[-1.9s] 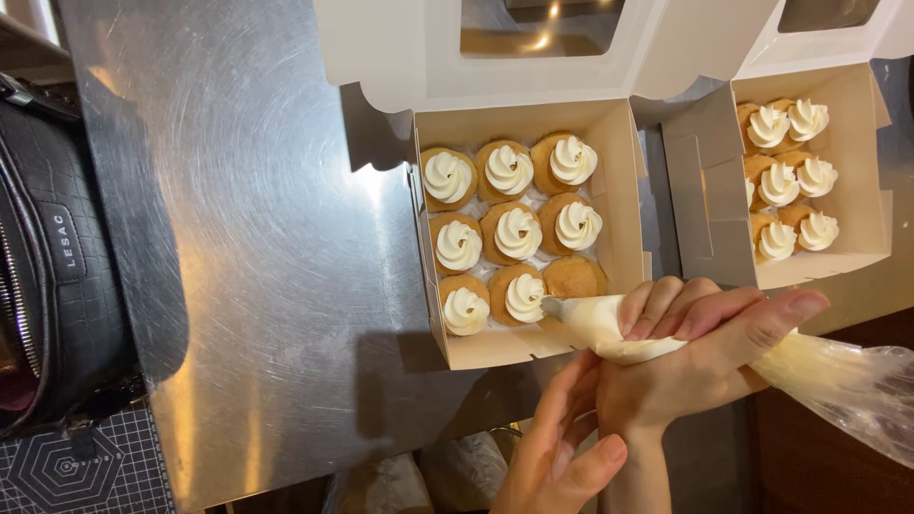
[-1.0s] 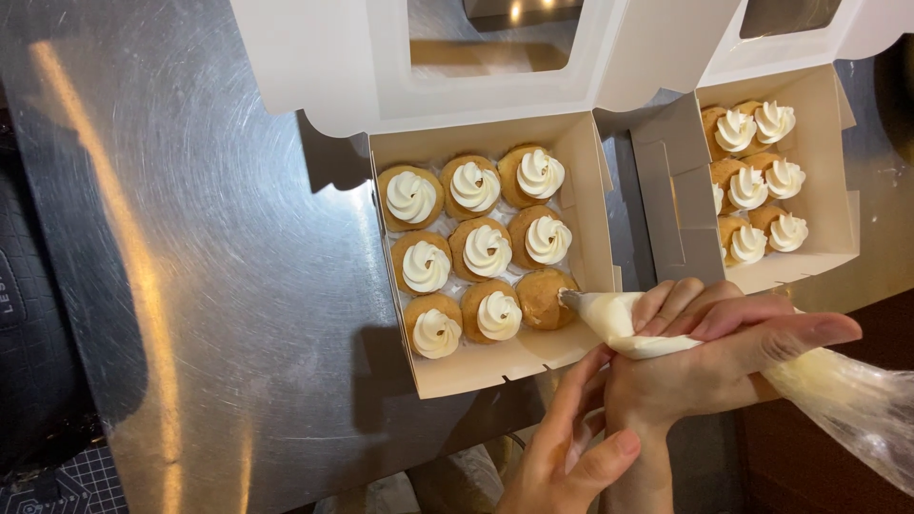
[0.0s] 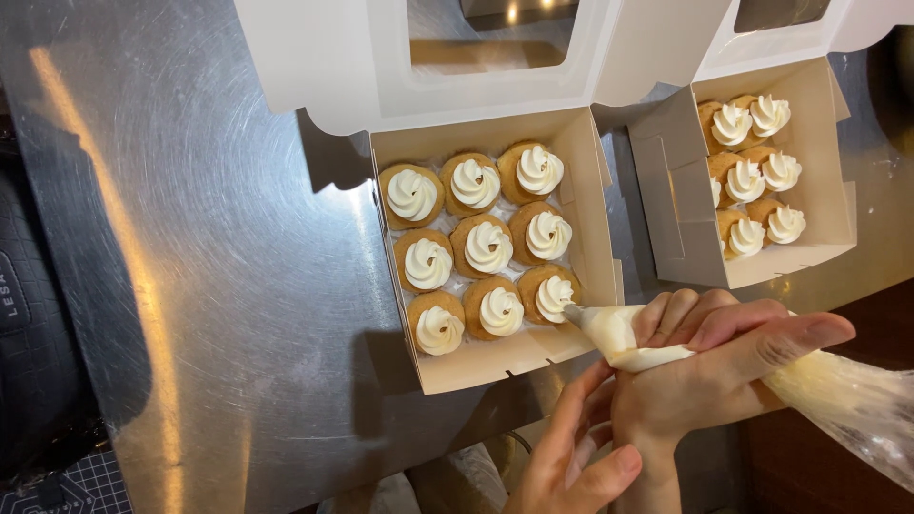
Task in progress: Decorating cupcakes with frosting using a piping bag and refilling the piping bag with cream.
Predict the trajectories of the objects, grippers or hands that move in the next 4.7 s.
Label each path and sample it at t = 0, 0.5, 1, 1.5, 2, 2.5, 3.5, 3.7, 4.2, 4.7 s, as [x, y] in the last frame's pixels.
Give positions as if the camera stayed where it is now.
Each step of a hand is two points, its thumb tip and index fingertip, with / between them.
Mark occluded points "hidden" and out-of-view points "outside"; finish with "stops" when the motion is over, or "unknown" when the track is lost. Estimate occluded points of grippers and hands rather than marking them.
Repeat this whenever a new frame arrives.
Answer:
clear plastic piping bag with cream: [721, 354] [755, 338] outside outside outside outside outside outside outside outside
left hand: [628, 458]/[620, 363] [666, 460]/[645, 349] unknown
right hand: [820, 352]/[725, 356] outside/[783, 336] outside outside outside outside outside outside outside outside

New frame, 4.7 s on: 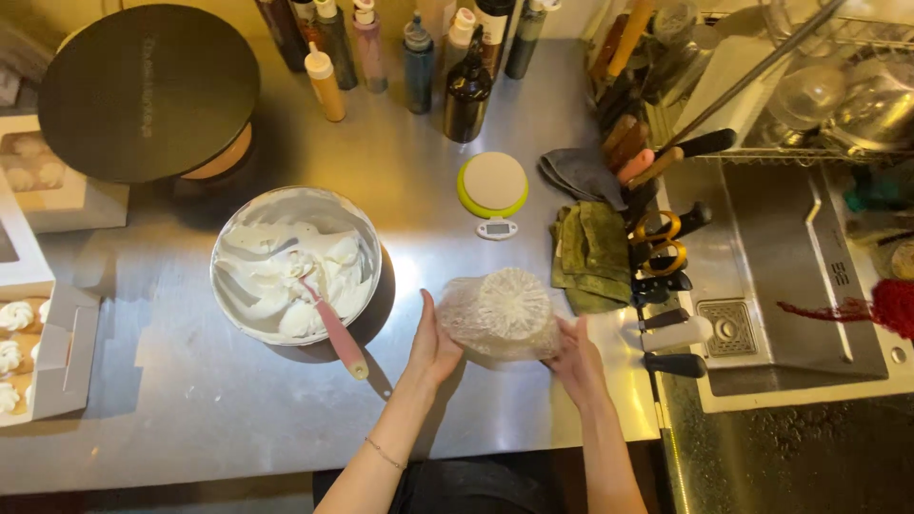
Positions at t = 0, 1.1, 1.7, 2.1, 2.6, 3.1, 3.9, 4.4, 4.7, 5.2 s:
clear plastic piping bag with cream: [503, 314] [531, 311] [531, 311] [531, 311] [499, 313] [501, 307] [514, 300] stops
pink-handled spatula: [331, 324] [312, 302] [240, 358] [398, 369] [554, 350] [661, 407] [632, 391] [603, 316] [647, 333] [579, 391]
steel mixing bowl: [297, 267] [299, 266] [278, 268] [328, 274] stops
left hand: [420, 290]/[454, 294] [188, 273]/[198, 252] [128, 286]/[178, 272] [209, 363]/[249, 358] [447, 310]/[457, 306] [443, 297]/[457, 292] [468, 273]/[479, 270] [472, 262]/[486, 262] stops
right hand: [586, 315]/[557, 316] [357, 315]/[362, 303] [281, 377]/[273, 402] [414, 454]/[405, 431] [572, 404]/[582, 387] [673, 463]/[675, 446] [657, 434]/[665, 423] [622, 357]/[626, 329] [656, 386]/[642, 378] [618, 415]/[599, 431]

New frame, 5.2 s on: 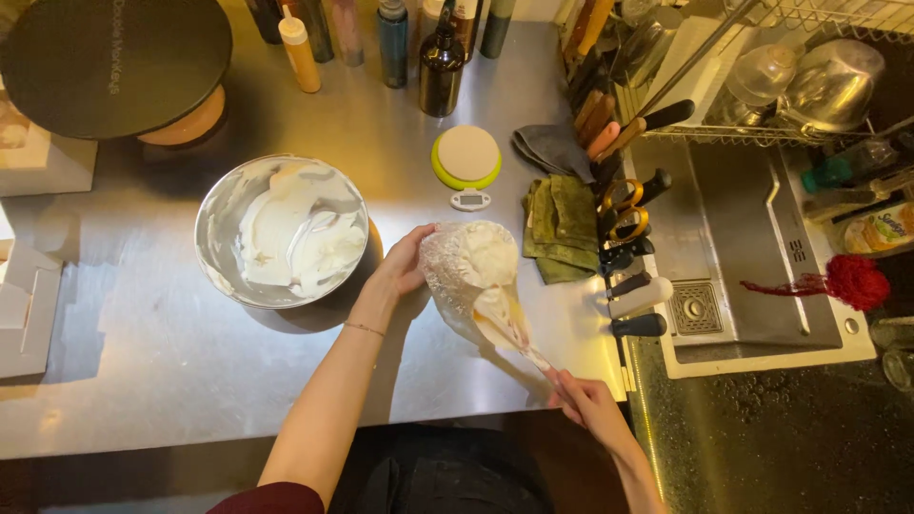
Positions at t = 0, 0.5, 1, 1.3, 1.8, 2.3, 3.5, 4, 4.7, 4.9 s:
pink-handled spatula: [528, 354] [414, 295] [281, 186] [305, 220] [205, 232] [285, 178] [189, 229] [211, 230] [281, 238] [274, 278]
steel mixing bowl: [281, 233] [281, 233] [285, 228] [277, 226] [262, 225] [288, 237] [212, 233] [205, 235] [193, 226] [196, 212]
left hand: [431, 228]/[444, 232] [286, 313]/[295, 311] [185, 243]/[186, 233] [175, 235]/[181, 212] [136, 240]/[174, 236] [200, 265]/[191, 229] [117, 220]/[130, 177] [115, 212]/[140, 178] [107, 210]/[132, 170] [113, 200]/[129, 155]
right hand: [564, 378]/[547, 395] [469, 360]/[461, 360] [330, 185]/[332, 186] [345, 215]/[360, 224] [253, 233]/[253, 276] [332, 189]/[330, 186] [239, 220]/[241, 218] [276, 232]/[264, 223] [329, 273]/[329, 263] [296, 318]/[310, 307]

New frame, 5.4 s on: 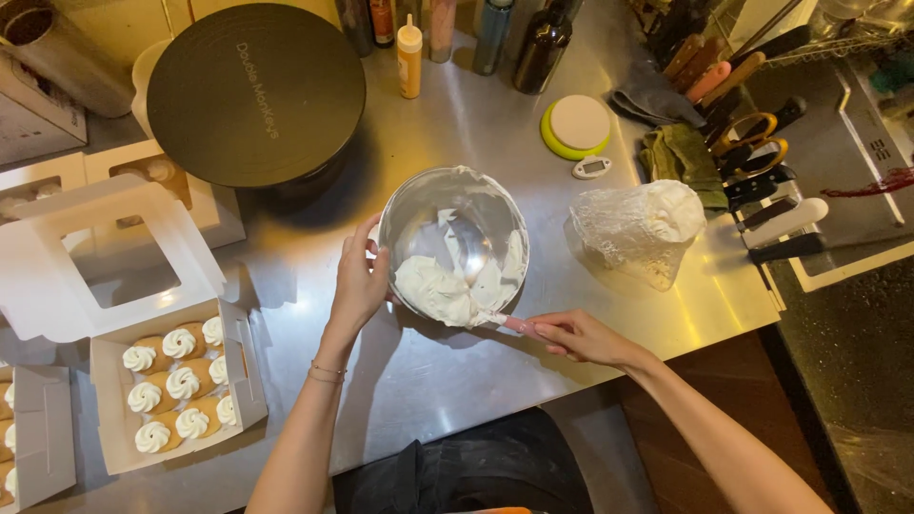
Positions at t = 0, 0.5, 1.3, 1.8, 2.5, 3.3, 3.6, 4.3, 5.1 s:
clear plastic piping bag with cream: [643, 228] [643, 228] [632, 236] [649, 230] [630, 246] [905, 94] [639, 134] [555, 195] [648, 179]
pink-handled spatula: [503, 321] [727, 244] [769, 261] [520, 244] [535, 272] stops
steel mixing bowl: [454, 247] [478, 269] stops
left hand: [387, 253]/[384, 214] [422, 265]/[397, 252] [557, 232]/[572, 230] [569, 238]/[586, 243] [551, 227]/[584, 226] [799, 63]/[846, 13] [504, 153]/[506, 91] [426, 214]/[341, 110] [643, 92]/outside
right hand: [539, 326]/[519, 324] [748, 303]/[729, 286] [790, 306]/[794, 288] [527, 258]/[529, 257] [685, 261]/[647, 256] outside [784, 121]/[716, 56] outside [638, 125]/[600, 114]

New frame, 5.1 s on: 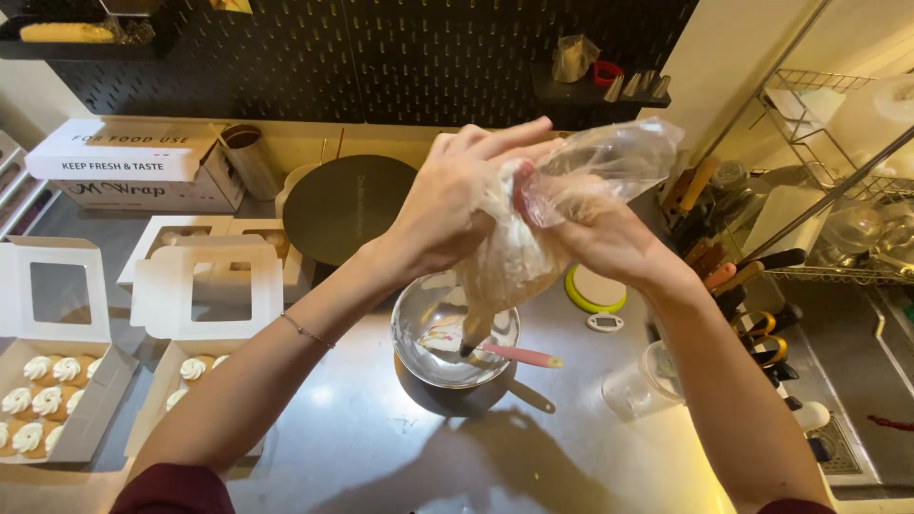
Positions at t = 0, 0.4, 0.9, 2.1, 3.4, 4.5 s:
clear plastic piping bag with cream: [526, 228] [517, 225] [519, 230] [514, 287] [522, 271] [601, 280]
left hand: [507, 176]/[550, 138] [510, 199]/[510, 194] [432, 183]/[510, 202] [382, 346]/[364, 323] [512, 297]/[495, 255] [559, 339]/[569, 246]
right hand: [529, 207]/[529, 212] [512, 222]/[495, 211] [500, 202]/[484, 226] [516, 259]/[515, 270] [546, 228]/[531, 250] [638, 211]/[600, 238]

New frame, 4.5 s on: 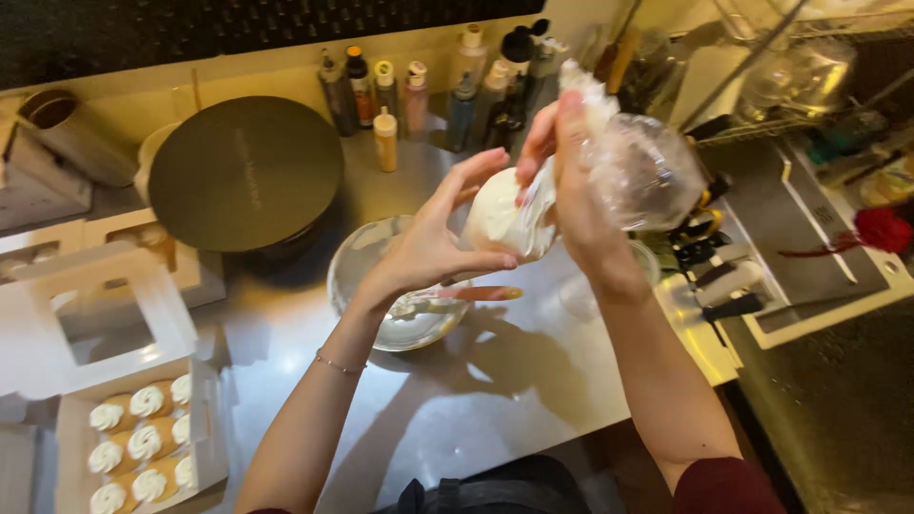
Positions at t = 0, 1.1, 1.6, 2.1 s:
clear plastic piping bag with cream: [550, 193] [681, 236] [667, 245] [635, 266]
left hand: [517, 270]/[503, 158] [663, 201]/[665, 205] [584, 234]/[590, 232] [570, 260]/[574, 257]
right hand: [582, 99]/[540, 141] [680, 240]/[679, 243] [788, 217]/[746, 231] [696, 244]/[676, 239]

